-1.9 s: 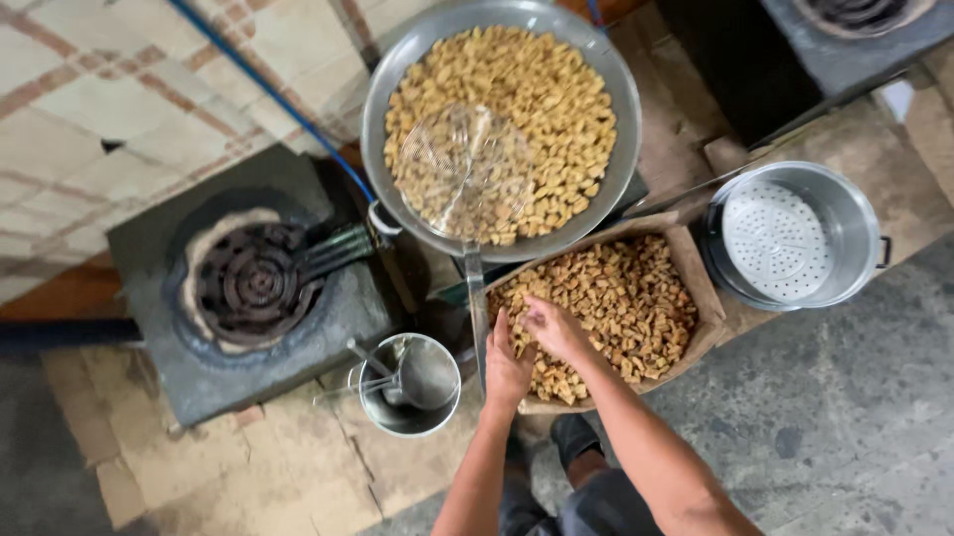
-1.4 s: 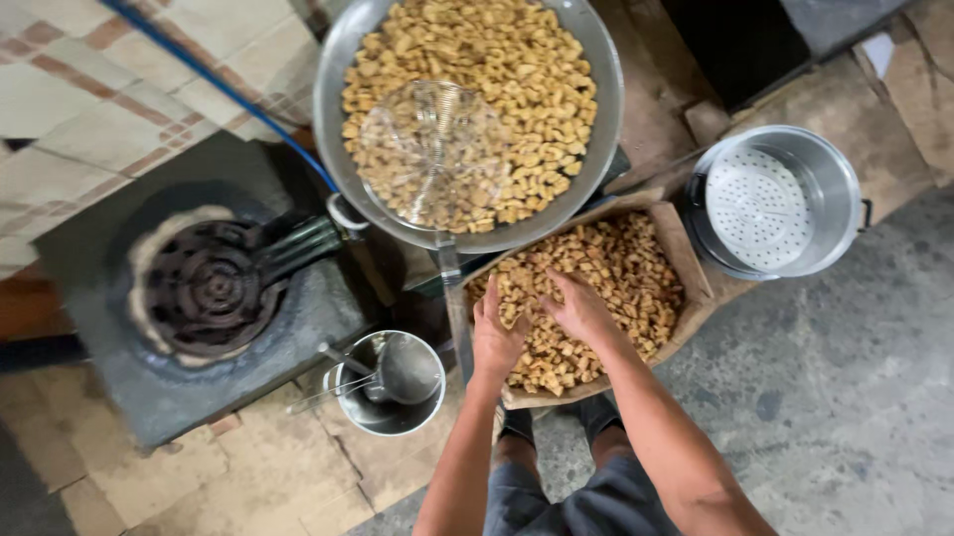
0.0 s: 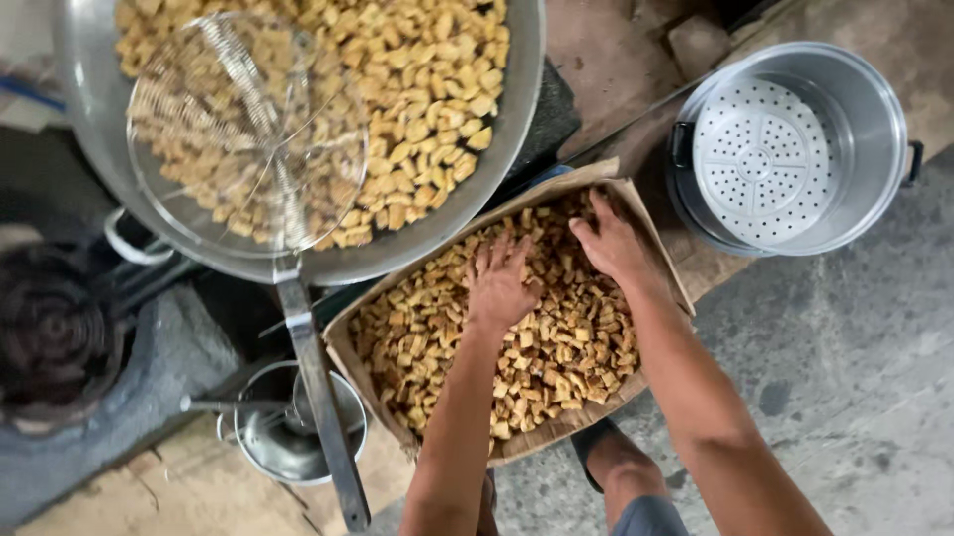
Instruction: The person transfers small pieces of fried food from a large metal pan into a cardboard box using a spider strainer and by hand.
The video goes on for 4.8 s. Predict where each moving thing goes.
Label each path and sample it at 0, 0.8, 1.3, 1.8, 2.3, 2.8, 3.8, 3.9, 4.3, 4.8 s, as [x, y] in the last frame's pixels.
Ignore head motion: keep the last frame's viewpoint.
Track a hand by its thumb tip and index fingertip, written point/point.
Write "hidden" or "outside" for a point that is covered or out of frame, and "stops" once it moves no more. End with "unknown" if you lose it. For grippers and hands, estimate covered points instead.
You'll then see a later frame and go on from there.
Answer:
heap of browned fried food pieces: [507, 328] [506, 320] [499, 319] [489, 314] [498, 324] [485, 320] [484, 342] [483, 338] [474, 323] [489, 311]
left hand: [537, 287]/[527, 235] [543, 241]/[537, 235] [537, 260]/[533, 242] [571, 240]/[574, 208] [553, 256]/[540, 240] [488, 346]/[477, 304] [516, 282]/[524, 246] [517, 287]/[514, 255] [479, 330]/[467, 278] [453, 348]/[497, 307]
right hand: [576, 222]/[595, 190] [558, 249]/[554, 236] [570, 301]/[584, 281] [599, 262]/[639, 253] [590, 269]/[609, 273] [526, 286]/[509, 280] [556, 269]/[553, 261] [549, 279]/[542, 266] [532, 312]/[549, 288] [565, 318]/[600, 322]

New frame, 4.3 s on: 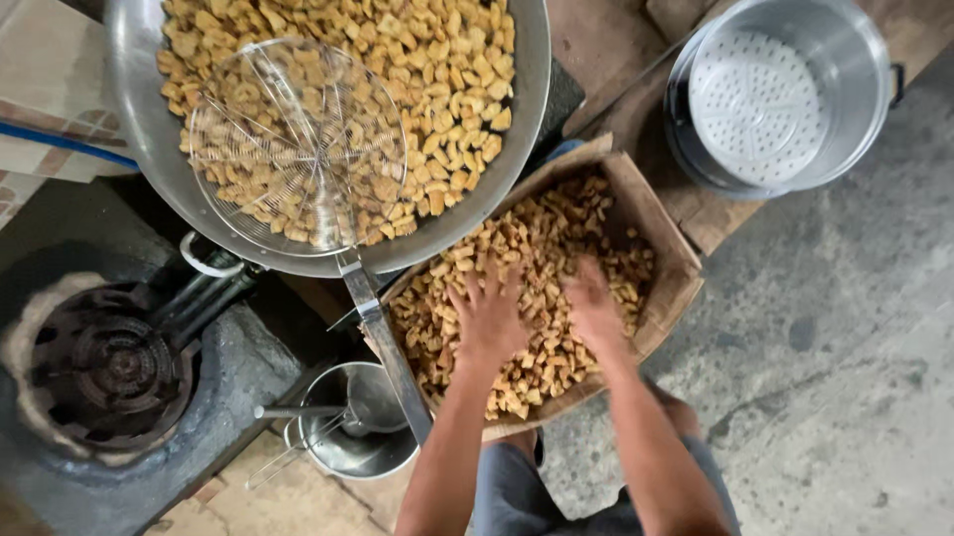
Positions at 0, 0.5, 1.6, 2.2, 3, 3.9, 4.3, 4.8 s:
wire spider strainer with long handle: [310, 161] [310, 161] [310, 161] [310, 161] [289, 170] [303, 121] [389, 29] outside
heap of browned fried food pieces: [522, 298] [529, 290] [512, 297] [492, 309] [474, 348] stops
left hand: [529, 301]/[509, 254] [500, 331]/[537, 284] [519, 349]/[450, 307] [504, 352]/[432, 315] [449, 418]/[401, 411] [556, 411]/[508, 389] [636, 427]/[560, 373] [502, 334]/[483, 298]
right hand: [572, 283]/[585, 260] [603, 288]/[636, 289] [601, 245]/[613, 239] [520, 269]/[523, 256] [406, 375]/[411, 371] [490, 378]/[497, 367] [538, 288]/[550, 223] [535, 176]/[544, 141]

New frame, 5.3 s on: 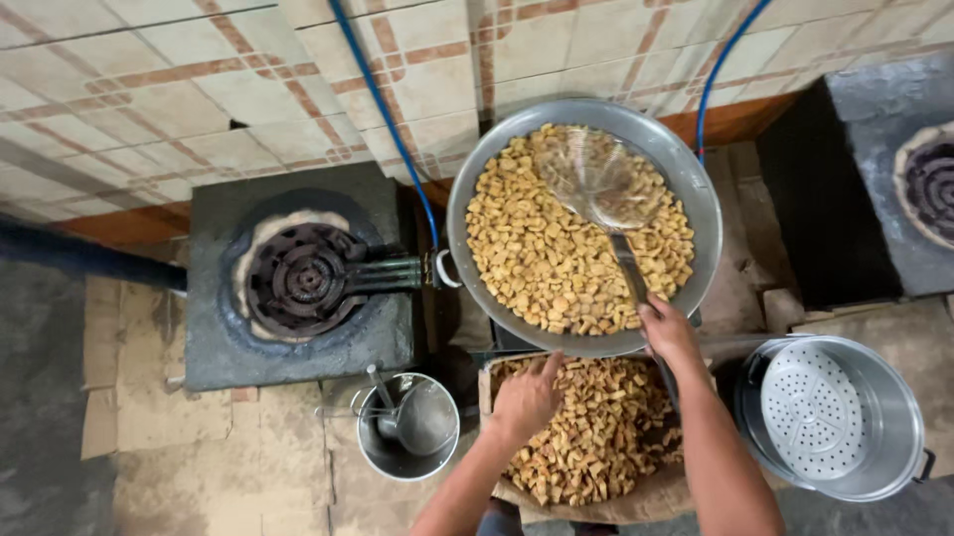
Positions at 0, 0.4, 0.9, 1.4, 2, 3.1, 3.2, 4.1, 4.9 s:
wire spider strainer with long handle: [601, 188] [554, 203] [544, 231] [568, 252] [625, 276] [640, 232] [629, 204] [581, 171] [532, 210]
left hand: [549, 383]/[550, 352] [548, 406]/[545, 371] [544, 426]/[538, 394] [579, 446]/[571, 414] [632, 456]/[612, 424] [581, 421]/[580, 392] [577, 418]/[571, 387] [530, 409]/[524, 376] [513, 365]/[505, 330]
right hand: [640, 307]/[647, 294] [615, 322]/[623, 305] [619, 349]/[624, 331] [667, 367]/[670, 341] [764, 388]/[755, 357] [707, 350]/[715, 333] [687, 322]/[696, 308] [627, 267]/[633, 256] [603, 315]/[608, 294]

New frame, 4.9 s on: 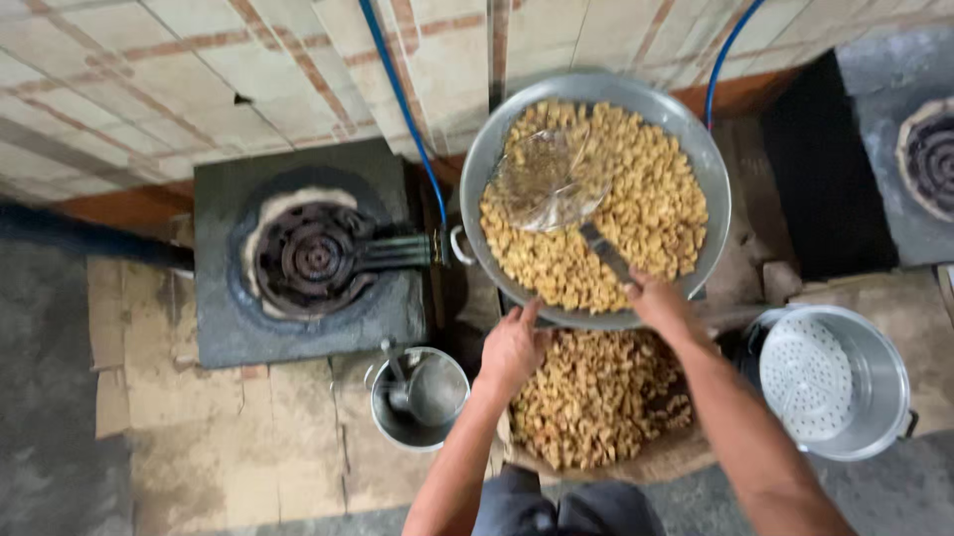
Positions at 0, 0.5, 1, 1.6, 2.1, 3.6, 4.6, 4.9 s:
wire spider strainer with long handle: [556, 188] [587, 233] [631, 266] [661, 250] [665, 210] [559, 223] [659, 259] [655, 257]
left hand: [546, 340]/[538, 305] [579, 360]/[564, 323] [625, 384]/[627, 399] [649, 387]/[650, 398] [623, 356]/[631, 361] [568, 382]/[571, 386] [644, 401]/[648, 411] [650, 399]/[655, 403]
right hand: [631, 292]/[635, 272] [686, 352]/[690, 323] [758, 374]/[751, 345] [754, 370]/[755, 350] [721, 334]/[729, 319] [646, 339]/[648, 313] [799, 350]/[789, 320] [791, 344]/[783, 316]

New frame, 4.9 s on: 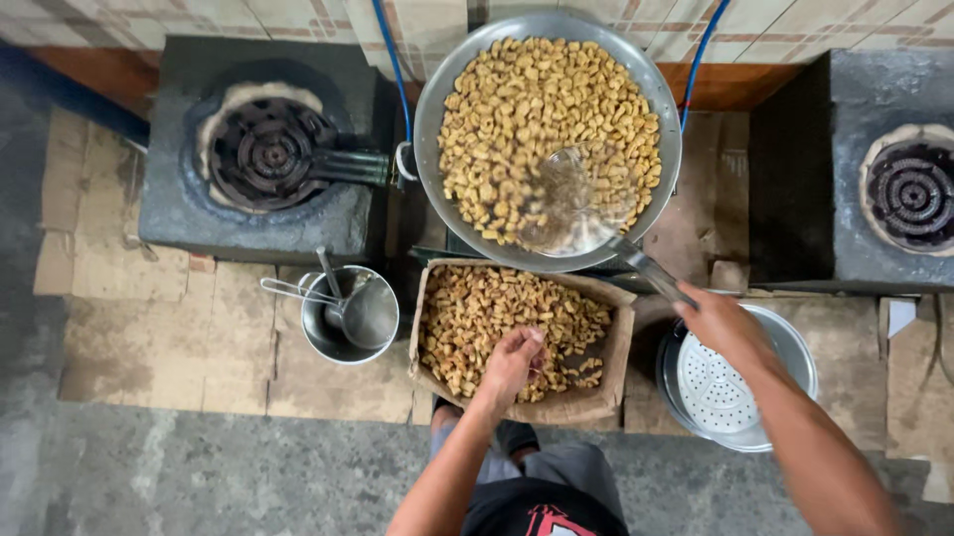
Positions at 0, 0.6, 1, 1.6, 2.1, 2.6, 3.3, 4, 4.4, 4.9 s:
wire spider strainer with long handle: [578, 208] [630, 167] [603, 142] [526, 123] [498, 118] [503, 171] [575, 207] [598, 197] [595, 149] [567, 111]
left hand: [537, 336]/[542, 341] [536, 322]/[538, 326] [529, 287]/[530, 289] [473, 296]/[479, 292] [457, 297]/[462, 297] [463, 294]/[468, 292] [504, 305]/[508, 309] [549, 293]/[553, 294] [513, 282]/[517, 286] [470, 281]/[477, 281]
right hand: [680, 308]/[683, 283] [667, 297]/[677, 284] [628, 262]/[642, 254] [563, 233]/[574, 222] [553, 234]/[565, 217] [561, 287]/[572, 267] [666, 317]/[669, 291] [645, 319]/[656, 305] [619, 263]/[631, 254] [587, 227]/[597, 219]

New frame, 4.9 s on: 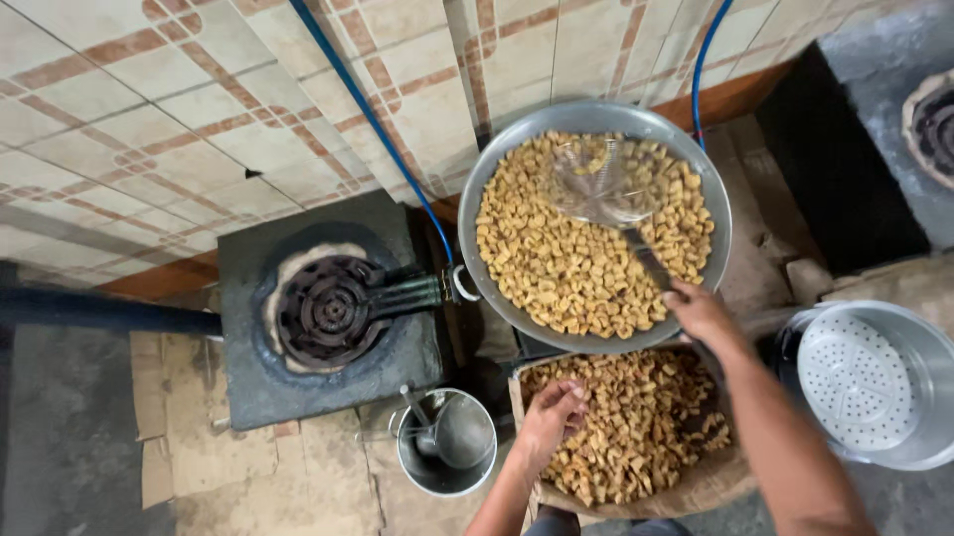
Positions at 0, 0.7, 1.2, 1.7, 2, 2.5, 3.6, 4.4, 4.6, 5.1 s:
wire spider strainer with long handle: [608, 189] [555, 205] [567, 262] [617, 269] [654, 267] [690, 230] [615, 188] [577, 221] [572, 245] [605, 256]
left hand: [579, 391]/[583, 387] [560, 389]/[564, 393] [567, 405]/[573, 401] [626, 388]/[629, 388] [646, 397]/[649, 394] [660, 390]/[663, 389] [576, 376]/[581, 375] [559, 384]/[566, 384] [572, 387]/[578, 388] [609, 378]/[600, 373]
right hand: [668, 294]/[672, 281] [634, 296]/[639, 277] [675, 357]/[672, 328] [755, 362]/[738, 329] [824, 348]/[804, 320] [803, 334]/[806, 306] [675, 290]/[681, 277] [676, 327]/[682, 305] [652, 344]/[658, 324] [683, 365]/[696, 340]

